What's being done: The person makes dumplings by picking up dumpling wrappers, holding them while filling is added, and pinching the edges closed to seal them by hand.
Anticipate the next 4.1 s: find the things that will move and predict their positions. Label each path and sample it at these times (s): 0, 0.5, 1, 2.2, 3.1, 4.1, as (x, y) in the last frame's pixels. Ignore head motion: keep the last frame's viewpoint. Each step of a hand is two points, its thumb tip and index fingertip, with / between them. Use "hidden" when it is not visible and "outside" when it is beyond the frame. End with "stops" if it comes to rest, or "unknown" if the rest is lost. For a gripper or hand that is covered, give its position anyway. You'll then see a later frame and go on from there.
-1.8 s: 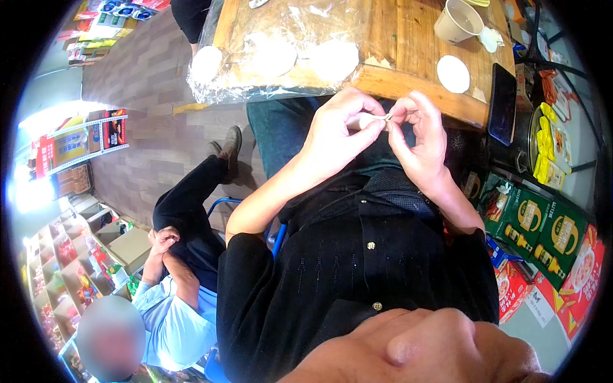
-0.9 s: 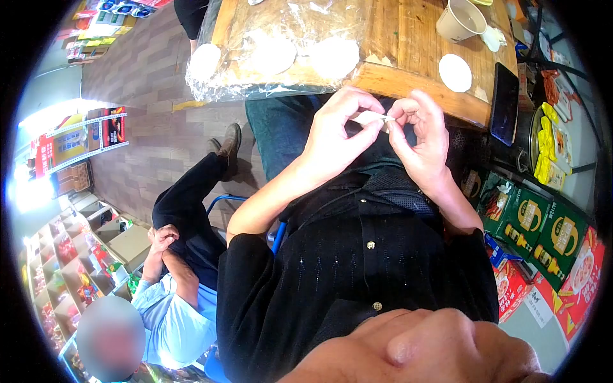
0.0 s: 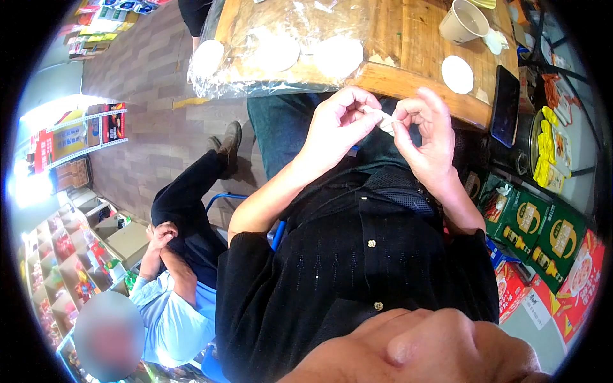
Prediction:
folded white dumpling: (382, 120) (381, 122) (377, 128) (370, 93) (368, 94) outside
left hand: (378, 116)/(377, 106) (377, 122)/(375, 114) (370, 122)/(375, 115) (364, 98)/(368, 76) (370, 100)/(371, 85) outside
right hand: (392, 125)/(416, 85) (385, 124)/(408, 81) (386, 132)/(399, 94) (379, 102)/(375, 88) (382, 99)/(383, 85) (414, 93)/(413, 85)

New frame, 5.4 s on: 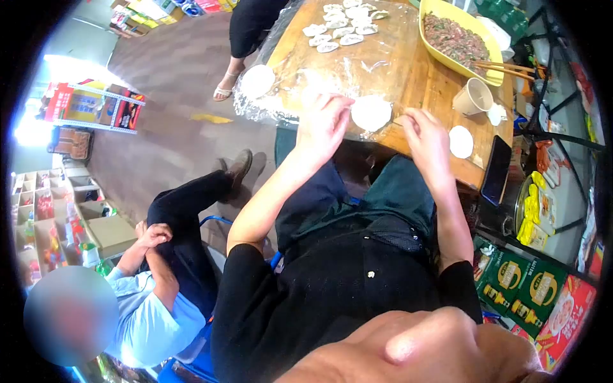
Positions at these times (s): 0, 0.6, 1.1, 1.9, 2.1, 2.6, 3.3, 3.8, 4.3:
round white dumpling wrapper: (371, 113) (375, 116) (359, 163) (383, 168) (385, 169) (382, 176) (385, 190) (394, 185) (392, 186)
pair of wooden chopsticks: (504, 69) (504, 69) (504, 69) (504, 69) (504, 69) (511, 63) (508, 51) (493, 52) (512, 56)
left hand: (343, 110)/(348, 101) (364, 120)/(367, 92) (346, 142)/(383, 139) (380, 163)/(398, 153) (384, 158)/(400, 155) (382, 166)/(397, 163) (387, 182)/(398, 177) (398, 176)/(407, 172) (395, 178)/(404, 174)
right hand: (408, 119)/(409, 115) (384, 114)/(392, 119) (361, 145)/(366, 149) (506, 118)/(504, 109) (520, 89)/(527, 82) (508, 55)/(504, 52) (506, 41)/(499, 37) (492, 42)/(486, 43) (510, 47)/(505, 52)

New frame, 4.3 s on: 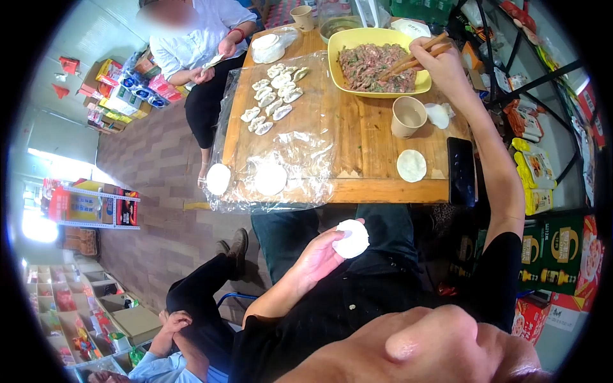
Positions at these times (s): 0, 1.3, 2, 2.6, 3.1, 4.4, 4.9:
round white dumpling wrapper: (351, 238) (352, 238) (353, 238) (337, 187) (338, 202) (327, 204) (324, 205)
pair of wooden chopsticks: (415, 58) (405, 68) (409, 69) (426, 79) (386, 187) (351, 193) (355, 193)
left hand: (345, 234)/(359, 223) (348, 234)/(362, 223) (348, 233)/(362, 221) (313, 170)/(341, 167) (288, 177)/(338, 181) (286, 184)/(331, 185) (286, 186)/(327, 182)
right hand: (413, 47)/(412, 54) (412, 56)/(406, 56) (412, 60)/(406, 58) (447, 65)/(438, 61) (433, 148)/(422, 148) (423, 137)/(408, 130) (419, 140)/(406, 138)

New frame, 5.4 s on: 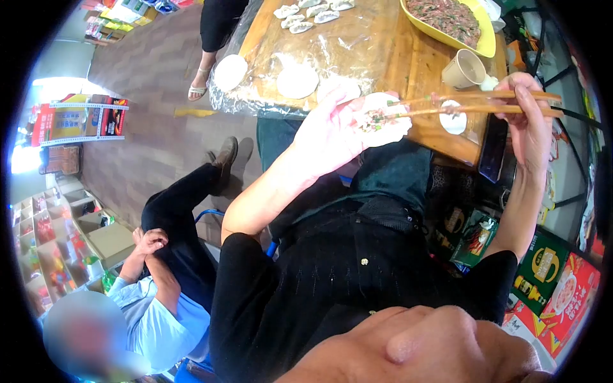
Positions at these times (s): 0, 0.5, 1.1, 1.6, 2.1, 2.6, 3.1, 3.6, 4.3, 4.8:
round white dumpling wrapper: (383, 119) (392, 123) (398, 117) (397, 117) (397, 117) (397, 117) (396, 117) (396, 118) (400, 69) (394, 84)
pair of wooden chopsticks: (471, 105) (485, 20) (482, 16) (482, 17) (484, 15) (481, 19) (481, 23) (481, 21) (478, 71) (467, 75)
left hand: (342, 84)/(389, 98) (361, 87)/(402, 102) (371, 81)/(403, 98) (371, 83)/(404, 98) unknown
right hand: (521, 88)/(508, 80) (495, 14)/(488, 12) (490, 8)/(482, 5) (492, 9)/(483, 5) (497, 12)/(489, 8) (492, 13)/(484, 9) (490, 16)/(482, 13) (494, 15)/(485, 13) (512, 65)/(500, 58) (501, 62)/(488, 58)

